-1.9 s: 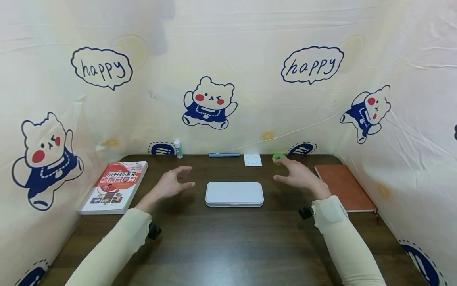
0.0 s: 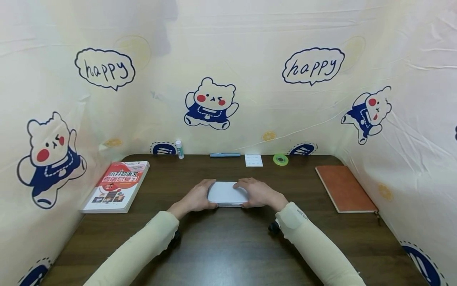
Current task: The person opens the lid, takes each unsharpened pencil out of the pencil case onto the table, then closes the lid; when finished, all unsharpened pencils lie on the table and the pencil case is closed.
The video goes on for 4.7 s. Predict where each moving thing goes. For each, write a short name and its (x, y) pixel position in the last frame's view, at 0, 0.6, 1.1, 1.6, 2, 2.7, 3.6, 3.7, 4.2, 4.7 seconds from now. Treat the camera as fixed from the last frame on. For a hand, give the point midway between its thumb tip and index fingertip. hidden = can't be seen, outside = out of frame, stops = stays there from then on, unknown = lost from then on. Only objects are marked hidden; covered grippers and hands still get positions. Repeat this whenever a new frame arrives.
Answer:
right hand: (230, 197) (229, 196) (229, 196) (230, 196) (232, 192) (244, 175) (254, 185) (251, 187) (245, 192) (243, 193)

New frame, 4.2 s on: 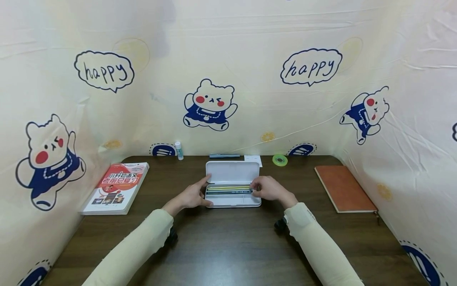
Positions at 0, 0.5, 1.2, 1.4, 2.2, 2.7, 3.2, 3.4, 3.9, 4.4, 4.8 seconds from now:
dark blue pencil: hidden (231, 191) (231, 191) (232, 190) (258, 184) (279, 183) (283, 188) (283, 189) (295, 189) stops
right hand: (244, 192) (242, 194) (242, 194) (244, 193) (269, 184) (291, 184) (294, 188) (294, 189) (286, 185) (264, 184) (249, 188)

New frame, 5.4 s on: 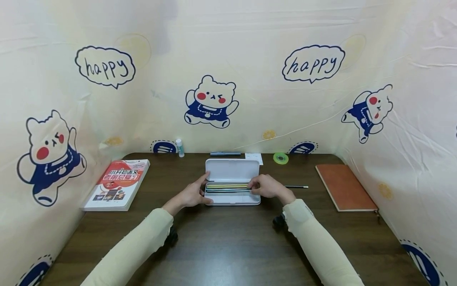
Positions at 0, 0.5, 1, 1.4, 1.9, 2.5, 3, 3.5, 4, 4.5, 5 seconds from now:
teal pencil: (231, 190) (232, 190) (241, 187) (259, 183) (280, 186) (282, 190) stops
right hand: (243, 191) (243, 192) (250, 186) (270, 182) (292, 186) (294, 191) (284, 187) (259, 185) (244, 191) stops

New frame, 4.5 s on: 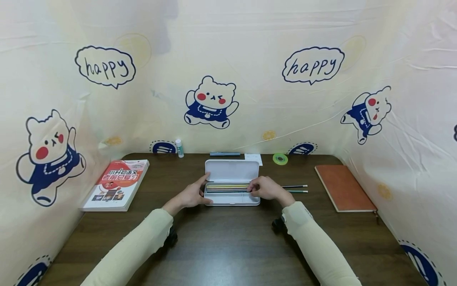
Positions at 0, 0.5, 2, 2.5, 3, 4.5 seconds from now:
dark green pencil: (230, 191) (228, 191) (254, 187) (277, 185) (282, 192) (276, 188)
right hand: (243, 194) (242, 194) (269, 187) (289, 190) (294, 193) (256, 186)

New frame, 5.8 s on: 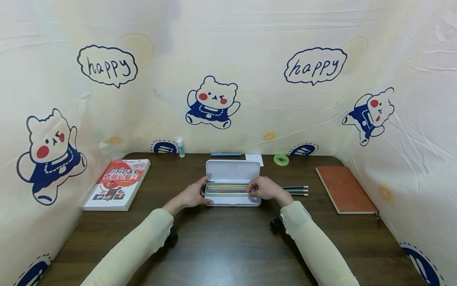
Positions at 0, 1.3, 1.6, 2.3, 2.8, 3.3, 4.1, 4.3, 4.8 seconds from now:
pale yellow pencil: (231, 191) (250, 186) (262, 185) (282, 190) (285, 192) (299, 192) stops
right hand: (242, 194) (260, 187) (274, 187) (293, 193) (294, 195) (288, 190) (252, 186) (250, 188) (247, 192)

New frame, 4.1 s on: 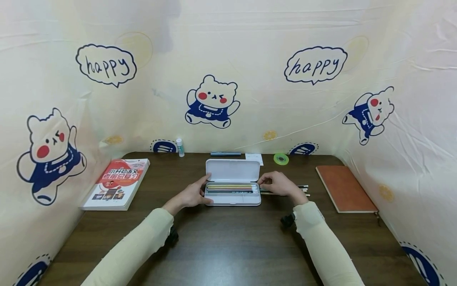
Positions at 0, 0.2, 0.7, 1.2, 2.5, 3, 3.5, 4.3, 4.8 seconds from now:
red pencil: hidden hidden hidden hidden (231, 188) (232, 189) (235, 188) (266, 186) (282, 191)
right hand: (252, 186) (250, 188) (246, 191) (246, 191) (243, 190) (243, 193) (246, 189) (277, 189) (294, 192)

